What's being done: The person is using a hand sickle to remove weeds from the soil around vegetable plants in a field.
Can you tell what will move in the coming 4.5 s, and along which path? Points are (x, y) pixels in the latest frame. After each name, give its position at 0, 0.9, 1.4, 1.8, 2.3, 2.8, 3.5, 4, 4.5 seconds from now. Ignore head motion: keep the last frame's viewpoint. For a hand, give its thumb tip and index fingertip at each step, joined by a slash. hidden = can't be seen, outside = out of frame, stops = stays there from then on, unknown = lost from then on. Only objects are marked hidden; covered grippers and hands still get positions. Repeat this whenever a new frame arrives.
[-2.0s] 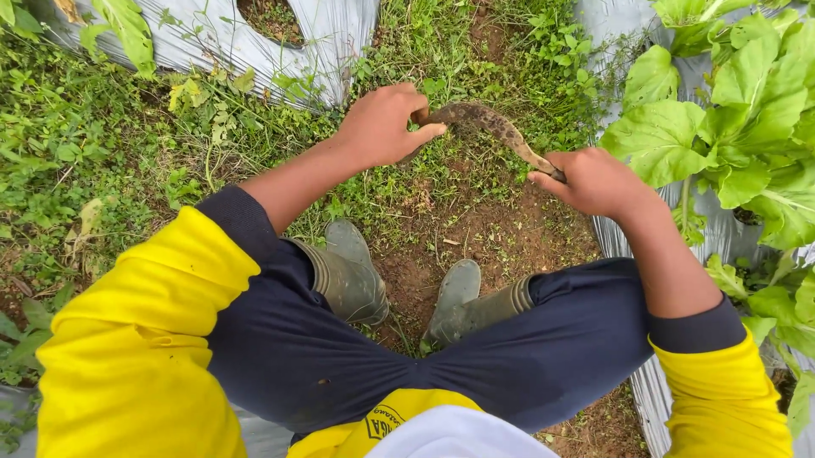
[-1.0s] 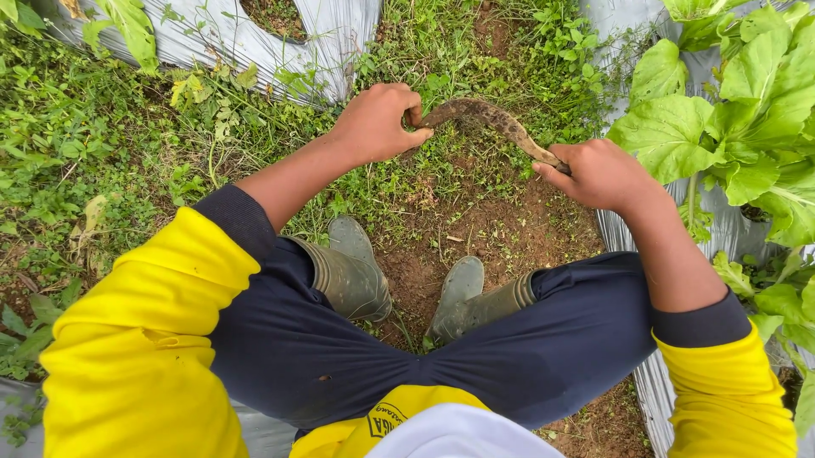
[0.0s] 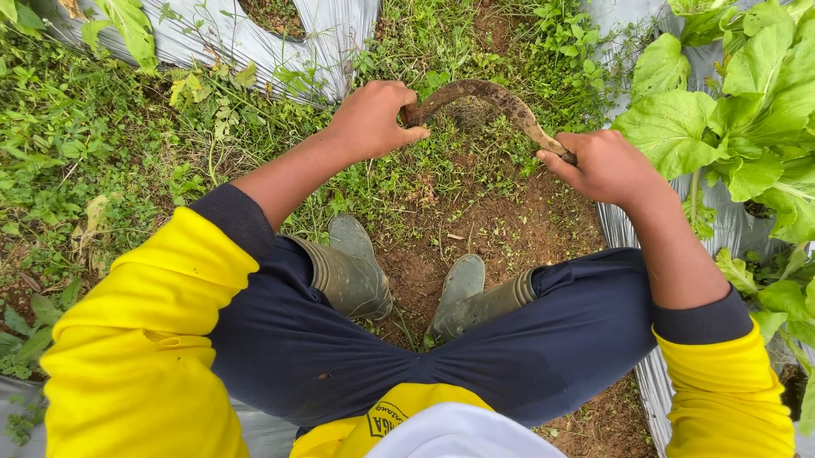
curved hand sickle with wooden handle: (525, 120) (542, 101) (538, 102) (536, 103) (529, 108) (523, 112) stops
left hand: (429, 136)/(404, 128) (426, 134)/(409, 118) (425, 132)/(411, 128) (424, 125)/(412, 124) (425, 122)/(412, 123) (426, 119)/(417, 116) (430, 106)/(427, 96) (429, 107)/(425, 104) (425, 94)/(424, 97)
right hand: (543, 159)/(574, 161) (554, 147)/(585, 159) (550, 151)/(585, 161) (548, 153)/(585, 162) (540, 160)/(579, 167) (535, 170)/(574, 173) (533, 176)/(567, 181) (532, 177)/(566, 181) (532, 174)/(571, 177)

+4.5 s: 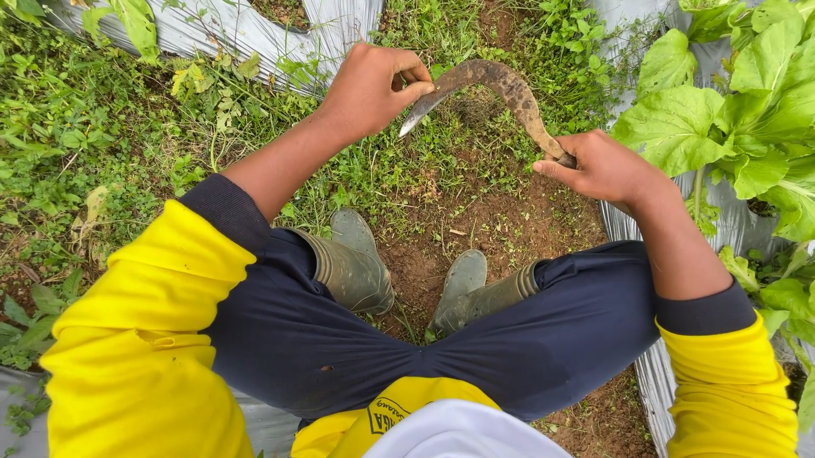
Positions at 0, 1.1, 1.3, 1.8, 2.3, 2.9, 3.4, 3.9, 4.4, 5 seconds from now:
curved hand sickle with wooden handle: (525, 107) (520, 115) (519, 115) (520, 111) (516, 121) (533, 110) (684, 102) (544, 229) (579, 232) (584, 228)
left hand: (430, 85)/(428, 89) (438, 106)/(428, 81) (440, 118)/(425, 97) (428, 80)/(432, 86) (450, 95)/(446, 92) (429, 58)/(433, 79) (427, 81)/(428, 77) (477, 105)/(472, 90) (570, 159)/(579, 153) (553, 160)/(550, 152)
right hand: (536, 168)/(575, 172) (535, 169)/(571, 170) (536, 171)/(567, 171) (535, 168)/(572, 170) (533, 173)/(569, 170) (542, 160)/(575, 162) (664, 118)/(662, 109) (520, 261)/(518, 261) (553, 250)/(553, 258) (569, 227)/(568, 241)

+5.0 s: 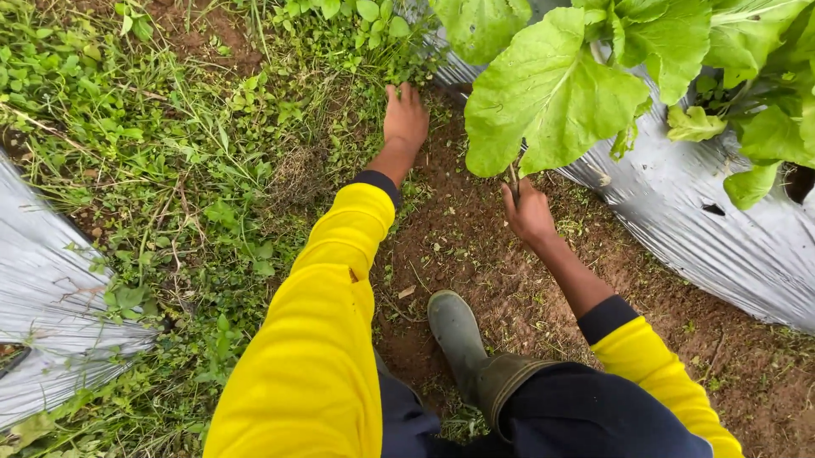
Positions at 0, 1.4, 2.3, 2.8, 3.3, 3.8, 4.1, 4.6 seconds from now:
curved hand sickle with wooden handle: (513, 178) (503, 183) (464, 180) (488, 184) (467, 179) (483, 188) (486, 186) (508, 171)
left hand: (424, 119)/(412, 108) (413, 130)/(408, 125) (408, 137)/(403, 127) (405, 139)/(398, 130) (419, 125)/(390, 123) (410, 145)/(401, 130) (411, 139)/(394, 137) (387, 142)/(371, 148)
right hand: (498, 191)/(508, 202) (496, 182)/(494, 193) (455, 203)/(460, 206) (478, 176)/(483, 175) (466, 208)/(472, 202) (477, 204)/(482, 204) (474, 209)/(480, 204) (483, 188)/(488, 188)

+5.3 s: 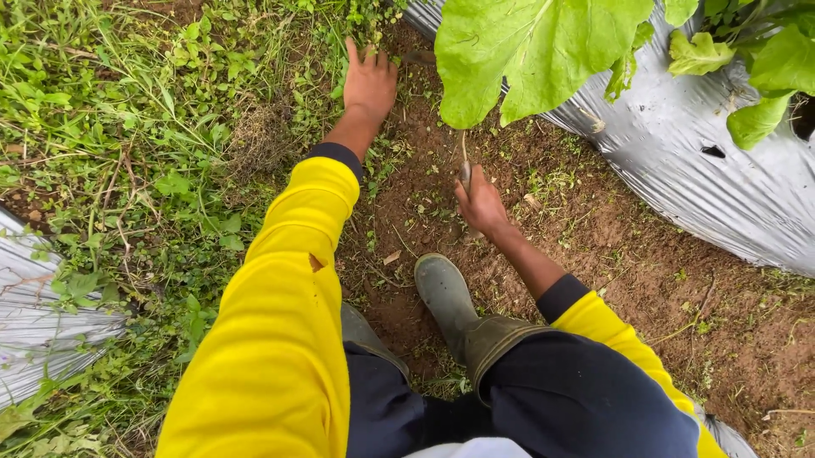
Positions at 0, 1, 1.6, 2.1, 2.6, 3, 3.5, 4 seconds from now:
curved hand sickle with wooden handle: (465, 146) (466, 141) (466, 150) (432, 133) (418, 141) (467, 143) (455, 148) (452, 154)
left hand: (389, 88)/(389, 70) (347, 106)/(340, 106) (370, 84)/(363, 51) (360, 86)/(350, 74) (345, 95)/(340, 85) (359, 108)/(382, 65) (361, 106)/(380, 72) (355, 97)/(359, 91)
right hand: (458, 184)/(462, 182) (454, 157)/(457, 154) (458, 183)/(462, 180) (428, 186)/(433, 185) (412, 191)/(419, 190) (447, 157)/(453, 154) (444, 176)/(449, 171) (444, 203)/(447, 196)

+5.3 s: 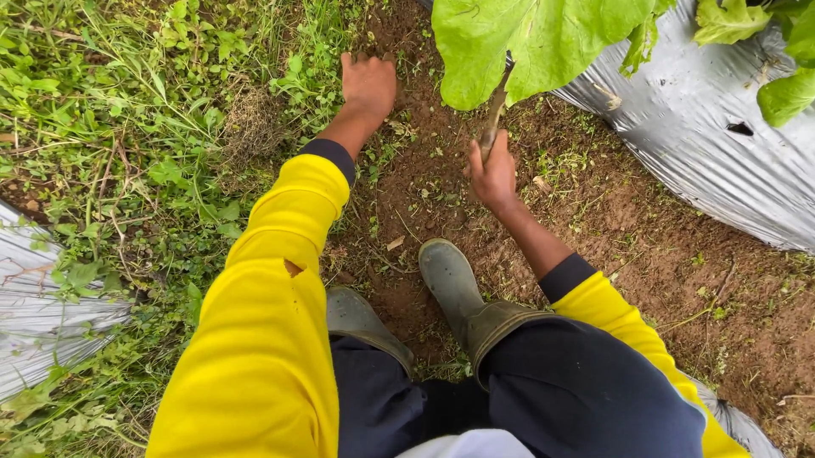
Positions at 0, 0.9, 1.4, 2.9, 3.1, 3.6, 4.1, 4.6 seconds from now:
curved hand sickle with wooden handle: (494, 112) (457, 152) (510, 146) (541, 112) (499, 138) (456, 126) (407, 141) (437, 117)
left hand: (381, 92)/(386, 78) (326, 91)/(317, 76) (422, 109)/(409, 66) (404, 98)/(404, 59) (391, 88)/(393, 56) (339, 102)/(337, 62) (299, 140)/(292, 105) (313, 162)/(296, 131)
right hand: (474, 146)/(477, 146) (451, 204)/(454, 202) (491, 196)/(495, 193) (495, 153)/(504, 152) (479, 189)/(478, 188) (451, 184)/(452, 175) (399, 190)/(398, 193) (428, 181)/(434, 184)

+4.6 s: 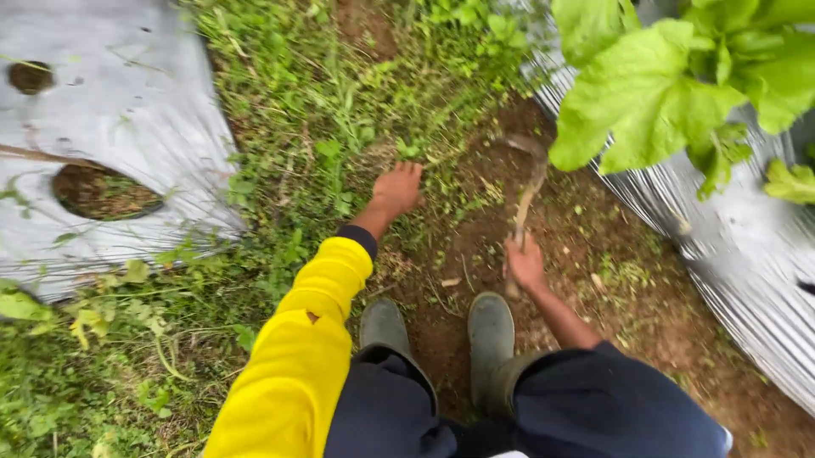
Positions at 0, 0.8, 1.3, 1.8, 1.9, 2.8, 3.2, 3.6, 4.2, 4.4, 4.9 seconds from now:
curved hand sickle with wooden handle: (528, 195) (505, 202) (479, 216) (517, 205) (539, 203) (476, 226) (538, 180) (474, 208) (460, 208) (520, 184) (458, 206)
left hand: (418, 195)/(416, 169) (437, 190)/(443, 166) (433, 189)/(434, 169) (464, 184)/(462, 167) (452, 180)/(449, 169) (434, 174)/(442, 154) (436, 176)/(432, 153) (418, 164)/(411, 162) (393, 168)/(412, 151) (398, 170)/(438, 150) (400, 175)/(422, 155)
right hand: (504, 242)/(507, 248) (483, 243)/(485, 242) (460, 261)/(461, 258) (492, 248)/(496, 243) (506, 229)/(511, 222) (455, 273)/(457, 269) (503, 217)/(507, 210) (459, 258)/(459, 251) (444, 252)/(446, 249) (484, 223)/(486, 220) (446, 252)/(450, 252)

